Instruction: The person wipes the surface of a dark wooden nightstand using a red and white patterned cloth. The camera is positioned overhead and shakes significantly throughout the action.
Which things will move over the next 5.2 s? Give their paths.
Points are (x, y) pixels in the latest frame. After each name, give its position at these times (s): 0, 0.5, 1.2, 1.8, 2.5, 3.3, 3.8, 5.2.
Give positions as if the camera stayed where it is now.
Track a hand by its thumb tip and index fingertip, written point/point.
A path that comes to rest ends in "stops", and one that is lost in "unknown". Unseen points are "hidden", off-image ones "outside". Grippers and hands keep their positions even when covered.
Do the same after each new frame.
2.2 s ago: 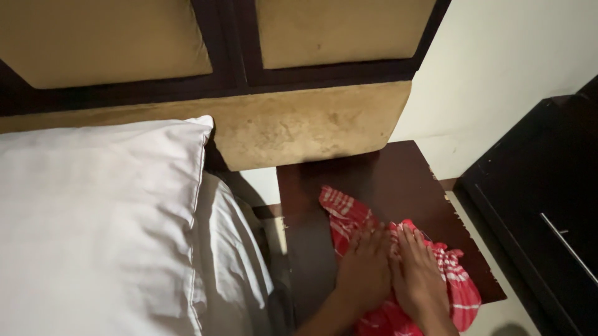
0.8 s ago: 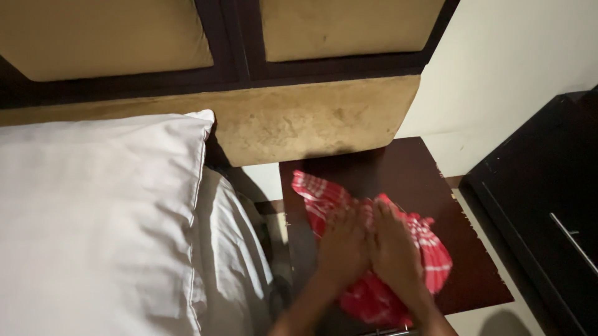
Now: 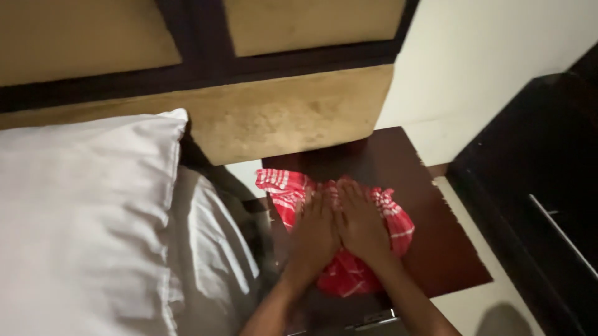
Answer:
red and white patterned cloth: (340, 229) (393, 257) (404, 209) (403, 171) (414, 235) (349, 240) (337, 197) (440, 260)
left hand: (334, 214)/(327, 192) (384, 239)/(379, 214) (402, 193)/(393, 171) (401, 155)/(394, 136) (413, 219)/(405, 193) (345, 224)/(331, 199) (333, 184)/(319, 164) (436, 248)/(428, 217)
right hand: (336, 206)/(339, 186) (387, 234)/(395, 210) (403, 190)/(412, 168) (406, 150)/(413, 134) (416, 213)/(424, 192) (347, 218)/(359, 189) (333, 179)/(345, 156) (440, 242)/(449, 218)

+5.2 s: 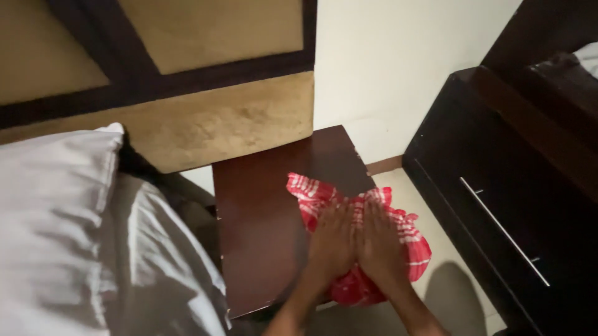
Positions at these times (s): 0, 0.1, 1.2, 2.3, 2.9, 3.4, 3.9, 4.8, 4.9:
red and white patterned cloth: (361, 240) (345, 245) (292, 218) (337, 172) (364, 227) (352, 258) (286, 257) (267, 193) (267, 192)
left hand: (355, 229)/(350, 204) (338, 238)/(333, 216) (286, 209)/(272, 189) (336, 162)/(329, 146) (372, 219)/(365, 198) (346, 251)/(336, 230) (276, 247)/(262, 226) (254, 181)/(241, 167) (253, 179)/(241, 165)
right hand: (360, 224)/(369, 203) (345, 232)/(353, 206) (289, 205)/(291, 179) (337, 157)/(338, 140) (374, 217)/(377, 193) (348, 247)/(349, 220) (278, 243)/(282, 214) (255, 179)/(258, 155) (254, 178)/(258, 156)

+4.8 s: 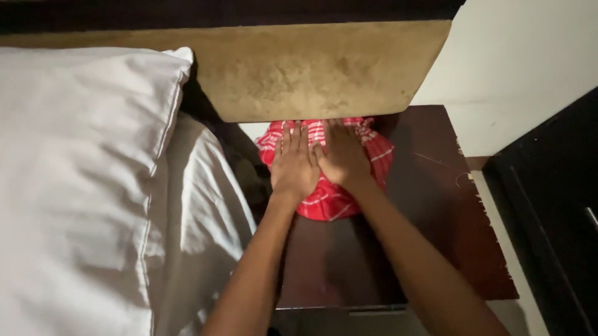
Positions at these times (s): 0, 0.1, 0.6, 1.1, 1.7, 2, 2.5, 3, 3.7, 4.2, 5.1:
red and white patterned cloth: (326, 166) (326, 165) (319, 252) (358, 302) (421, 233) (410, 189) (409, 163) (419, 210) (350, 281) (320, 285) (322, 183)
left hand: (315, 148)/(303, 127) (315, 145)/(302, 124) (297, 231)/(282, 204) (341, 293)/(334, 253) (417, 216)/(396, 180) (402, 171)/(388, 146) (402, 147)/(391, 125) (412, 192)/(403, 166) (342, 261)/(330, 226) (306, 263)/(288, 230) (304, 163)/(288, 140)
right hand: (316, 146)/(327, 117) (315, 144)/(326, 118) (301, 226)/(311, 194) (358, 287)/(367, 249) (423, 214)/(435, 183) (407, 170)/(430, 142) (413, 142)/(413, 128) (422, 191)/(434, 167) (348, 262)/(356, 228) (310, 259)/(318, 224) (306, 164)/(315, 133)

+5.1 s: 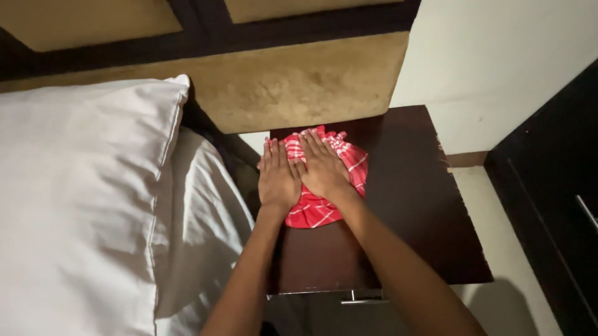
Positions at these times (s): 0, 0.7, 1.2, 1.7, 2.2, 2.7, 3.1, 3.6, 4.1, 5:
red and white patterned cloth: (313, 177) (422, 222) (399, 261) (318, 278) (291, 262) (290, 211) (354, 201) (404, 212) (406, 219) (400, 246)
left hand: (295, 161)/(280, 142) (415, 209)/(403, 180) (394, 261)/(383, 225) (304, 265)/(285, 239) (266, 243)/(251, 219) (269, 192)/(258, 174) (352, 188)/(340, 164) (401, 203)/(393, 179) (400, 208)/(386, 185) (395, 239)/(373, 210)
right hand: (297, 162)/(302, 134) (420, 207)/(430, 182) (399, 247)/(406, 215) (307, 263)/(305, 230) (275, 242)/(268, 218) (270, 191)/(267, 168) (353, 183)/(356, 159) (402, 196)/(409, 176) (405, 207)/(421, 185) (396, 236)/(420, 203)

